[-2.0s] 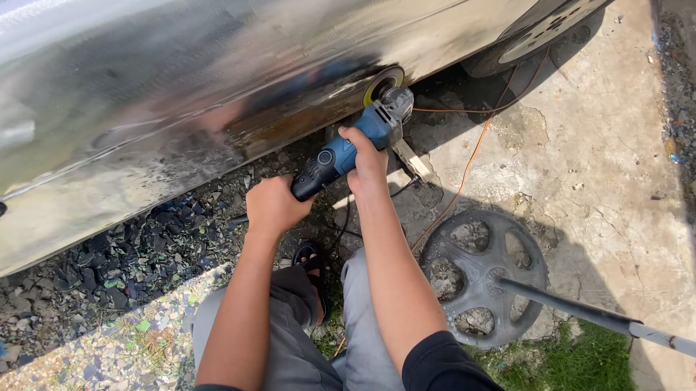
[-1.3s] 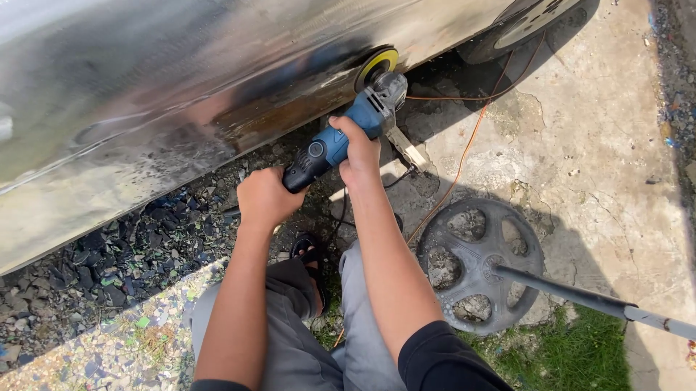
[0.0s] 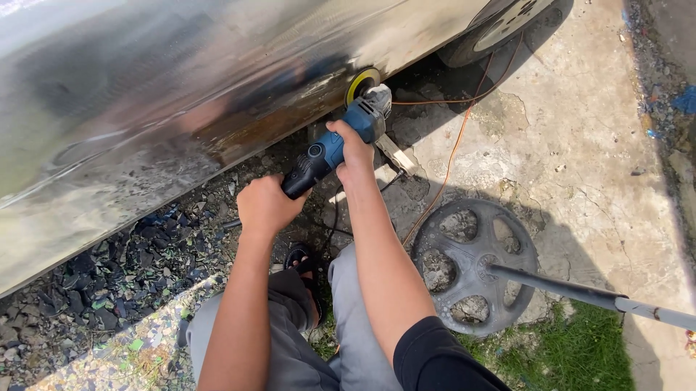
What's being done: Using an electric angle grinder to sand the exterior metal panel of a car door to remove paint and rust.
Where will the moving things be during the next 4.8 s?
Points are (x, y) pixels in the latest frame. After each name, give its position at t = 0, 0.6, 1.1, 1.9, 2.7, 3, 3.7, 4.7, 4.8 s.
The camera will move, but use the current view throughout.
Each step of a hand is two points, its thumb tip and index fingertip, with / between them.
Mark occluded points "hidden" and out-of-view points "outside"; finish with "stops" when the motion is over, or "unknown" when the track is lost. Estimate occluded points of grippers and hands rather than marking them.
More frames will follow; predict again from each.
blue angle grinder with yellow sanding disc: (338, 142) (339, 142) (343, 139) (335, 142) (326, 145) (323, 149) stops
left hand: (306, 194)/(286, 195) (304, 194)/(285, 193) (308, 194)/(290, 193) (299, 198)/(282, 196) (292, 203)/(274, 202) (289, 207)/(273, 207) stops
right hand: (323, 119)/(345, 128) (324, 120)/(343, 127) (327, 119)/(349, 128) (319, 121)/(346, 131) (312, 124)/(341, 127) (309, 129)/(337, 132) (306, 128)/(338, 129) (303, 128)/(339, 128) (302, 133)/(334, 134)

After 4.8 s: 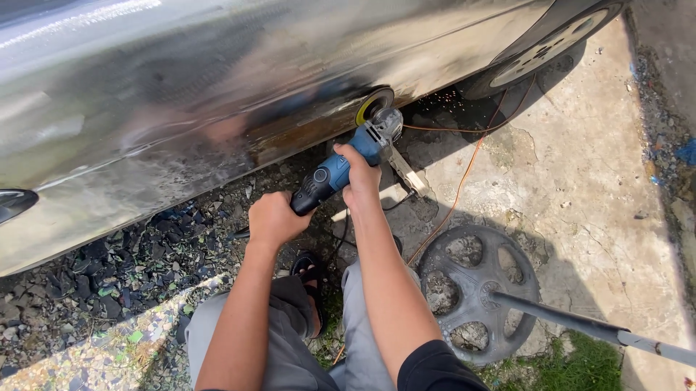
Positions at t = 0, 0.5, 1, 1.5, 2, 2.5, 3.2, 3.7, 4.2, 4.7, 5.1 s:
blue angle grinder with yellow sanding disc: (345, 162) (346, 162) (340, 157) (338, 155) (340, 156) (333, 162) (337, 162) (330, 160) (335, 163) stops
left hand: (310, 212)/(293, 213) (313, 212)/(298, 214) (294, 206)/(286, 185) (287, 207)/(283, 182) (292, 208)/(289, 184) (284, 213)/(281, 189) (289, 216)/(287, 191) (283, 214)/(280, 187) (290, 219)/(286, 194) (288, 212)/(283, 186) (291, 215)/(289, 189)

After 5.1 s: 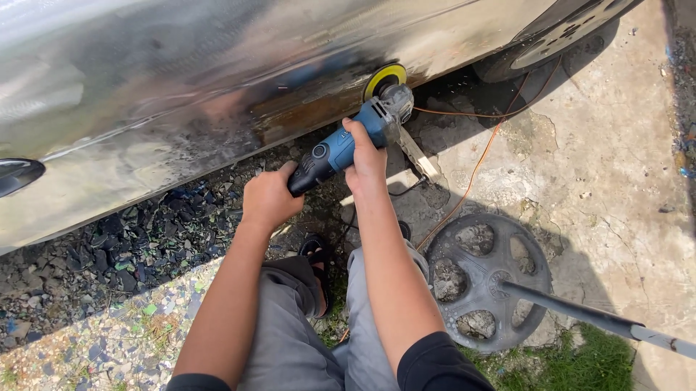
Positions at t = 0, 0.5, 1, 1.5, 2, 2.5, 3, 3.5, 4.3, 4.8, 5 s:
blue angle grinder with yellow sanding disc: (345, 140) (340, 140) (342, 144) (336, 144) (335, 149) (336, 145) (335, 152) (336, 152) (324, 145) stops
left hand: (298, 195)/(296, 169) (292, 195)/(289, 169) (298, 198)/(294, 172) (292, 200)/(288, 174) (289, 204)/(287, 178) (293, 203)/(289, 176) (291, 209)/(288, 182) (294, 210)/(289, 184) (264, 193)/(266, 168) (268, 191)/(271, 166) (273, 196)/(276, 173)
right hand: (344, 118)/(365, 123) (337, 118)/(361, 123) (339, 122)/(362, 128) (333, 122)/(358, 126) (332, 129)/(355, 134) (329, 123)/(357, 127) (328, 128)/(355, 135) (329, 128)/(356, 133) (314, 136)/(322, 126) (316, 132)/(326, 126) (319, 133)/(330, 133)

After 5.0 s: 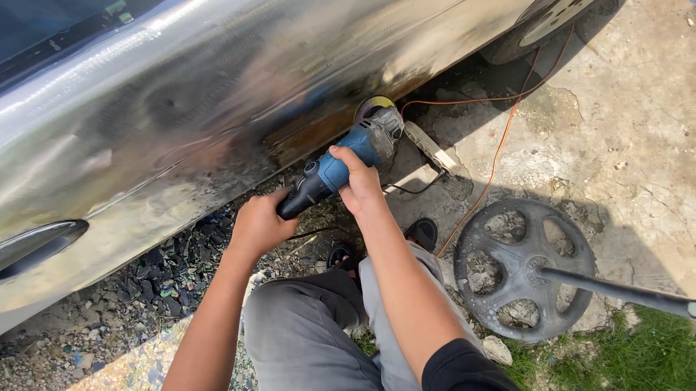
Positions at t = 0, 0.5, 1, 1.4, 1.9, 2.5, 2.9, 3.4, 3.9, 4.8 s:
blue angle grinder with yellow sanding disc: (340, 161) (344, 160) (348, 157) (352, 151) (353, 155) (345, 156) (349, 159) (339, 169) stops
left hand: (295, 219)/(294, 195) (295, 214)/(294, 190) (305, 215)/(301, 190) (308, 210)/(302, 184) (314, 216)/(307, 191) (302, 216)/(297, 192) (302, 221)/(297, 197) (300, 225)/(293, 204) (301, 218)/(293, 197) (293, 222)/(286, 199)
right hand: (331, 150)/(342, 146) (331, 147)/(343, 139) (340, 145)/(351, 139) (339, 138)/(349, 130) (347, 140)/(355, 139) (332, 145)/(338, 135) (337, 148)/(339, 138) (327, 160)/(328, 148) (329, 156)/(333, 139) (324, 160)/(326, 143)

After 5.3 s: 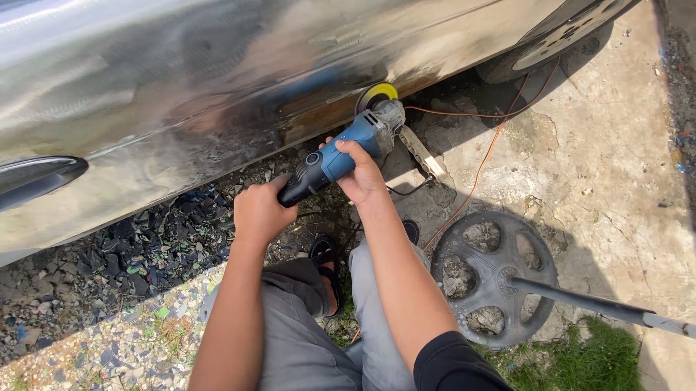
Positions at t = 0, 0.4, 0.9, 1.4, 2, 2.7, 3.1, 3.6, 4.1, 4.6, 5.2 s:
blue angle grinder with yellow sanding disc: (340, 153) (341, 152) (341, 149) (334, 151) (328, 159) (313, 164) (319, 158) (314, 164) (317, 160) (316, 159) (325, 157)
left hand: (294, 204)/(290, 181) (291, 202)/(290, 179) (291, 200)/(288, 175) (287, 204)/(280, 180) (280, 210)/(277, 187) (267, 216)/(262, 193) (272, 212)/(266, 188) (268, 219)/(265, 194) (271, 214)/(268, 191) (270, 213)/(267, 190) (276, 211)/(274, 187)
right hand: (334, 145)/(334, 135) (335, 144)/(335, 133) (335, 141)/(335, 129) (326, 146)/(327, 133) (320, 154)/(321, 141) (304, 162)/(308, 143) (304, 155)/(308, 141) (301, 157)/(310, 154) (303, 155)/(311, 143) (302, 153)/(313, 146) (316, 151)/(320, 137)

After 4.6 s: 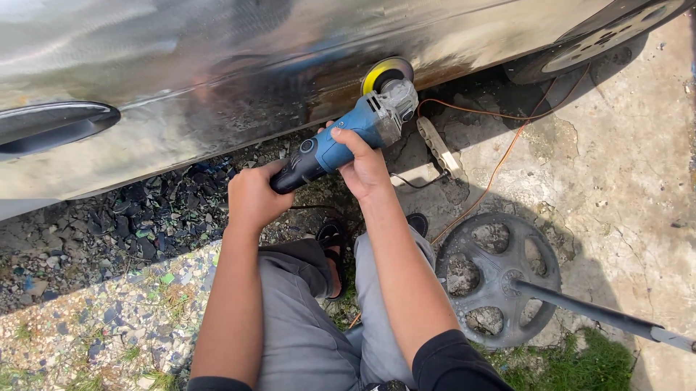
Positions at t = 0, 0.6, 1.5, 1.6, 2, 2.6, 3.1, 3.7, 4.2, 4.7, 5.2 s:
blue angle grinder with yellow sanding disc: (341, 138) (350, 138) (326, 151) (331, 144) (325, 144) (315, 146) (303, 150) (300, 152) (297, 158) (290, 155) (283, 167)
left hand: (289, 189)/(288, 165) (296, 188)/(296, 163) (276, 202)/(276, 176) (281, 196)/(280, 171) (277, 196)/(274, 171) (267, 192)/(260, 170) (253, 197)/(246, 176) (251, 197)/(241, 173) (247, 204)/(240, 182) (245, 201)/(235, 181) (238, 210)/(229, 190)
right hand: (329, 130)/(341, 124) (342, 130)/(346, 117) (317, 141)/(327, 129) (322, 135)/(332, 122) (311, 137)/(323, 120) (302, 138)/(317, 123) (292, 143)/(304, 129) (288, 145)/(301, 130) (284, 152)/(299, 142) (275, 149)/(293, 135) (267, 159)/(284, 147)

